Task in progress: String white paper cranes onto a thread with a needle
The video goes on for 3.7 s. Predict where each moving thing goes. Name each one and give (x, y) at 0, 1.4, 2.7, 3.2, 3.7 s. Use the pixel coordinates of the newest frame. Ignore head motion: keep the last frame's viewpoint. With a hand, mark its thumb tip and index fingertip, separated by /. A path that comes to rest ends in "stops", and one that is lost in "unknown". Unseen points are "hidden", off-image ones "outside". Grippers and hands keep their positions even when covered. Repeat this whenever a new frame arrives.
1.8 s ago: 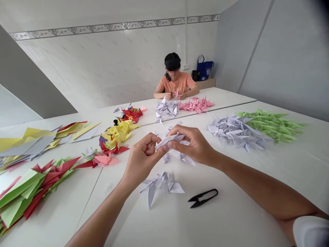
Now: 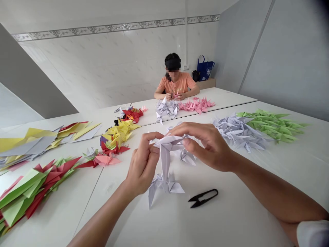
white paper crane: (168, 145) (169, 138) (165, 141) (181, 151) hidden
thread strung with white paper cranes: (164, 185) (164, 185) (165, 184) (174, 177) hidden
sewing needle: hidden hidden (183, 122) (245, 80) hidden
left hand: (154, 148)/(161, 141) (157, 145)/(159, 148) (161, 148)/(163, 146) (171, 148)/(173, 147) (167, 154)/(168, 146)
right hand: (181, 141)/(167, 141) (176, 145)/(171, 135) (188, 123)/(189, 126) (244, 75)/(241, 87) unknown

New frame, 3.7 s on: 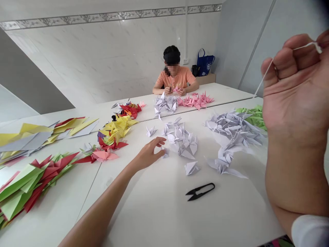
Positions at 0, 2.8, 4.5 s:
small white paper crane: (166, 153) (156, 145) (133, 150)
small white paper crane: (88, 150) (88, 150) (77, 134)
left hand: (165, 150)/(167, 142) (154, 140)/(153, 138) (84, 137)/(85, 137)

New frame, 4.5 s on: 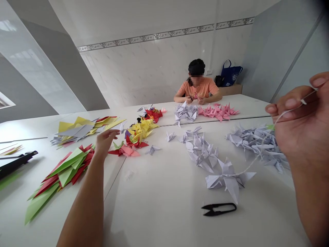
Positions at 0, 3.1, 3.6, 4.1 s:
sewing needle: hidden hidden (314, 87) outside
small white paper crane: (153, 150) (141, 156) (149, 143) (149, 143)
left hand: (119, 132)/(119, 132) (145, 148)/(142, 144) (146, 138)/(146, 135) (191, 151)/(187, 148)

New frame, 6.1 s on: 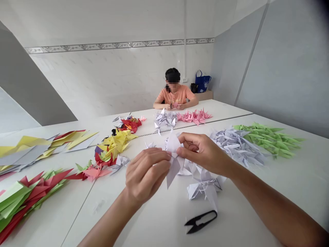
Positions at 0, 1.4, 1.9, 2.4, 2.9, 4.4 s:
sewing needle: (180, 147) (168, 152) (168, 152) hidden hidden hidden
white paper crane: (172, 156) (156, 144) (156, 144) (160, 145) (164, 148) (165, 146)
left hand: (166, 163)/(170, 168) (160, 144)/(159, 145) (158, 145)/(156, 145) (159, 144)/(161, 146) (160, 149)/(160, 152) (161, 150)/(161, 152)
right hand: (174, 154)/(184, 154) (170, 158)/(171, 160) (170, 157)/(171, 160) (170, 155)/(172, 161) (170, 152)/(171, 157) (170, 154)/(169, 147)

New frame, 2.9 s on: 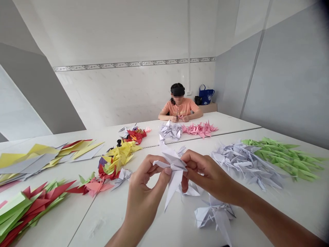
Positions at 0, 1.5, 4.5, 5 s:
thread strung with white paper cranes: (213, 214) (213, 214) (236, 193) (214, 195)
white paper crane: (174, 165) (174, 163) hidden (152, 156)
right hand: (180, 170)/(181, 175) (180, 172)/(178, 163) (225, 158)/(217, 166) (237, 179)/(227, 172)

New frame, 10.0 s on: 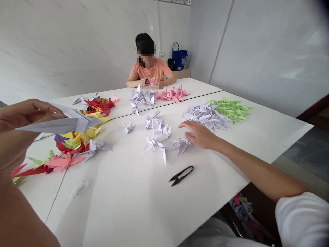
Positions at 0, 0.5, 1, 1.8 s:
right hand: (186, 135)/(178, 132) (188, 145)/(188, 139) (182, 128)/(176, 127) (151, 137)/(146, 133)

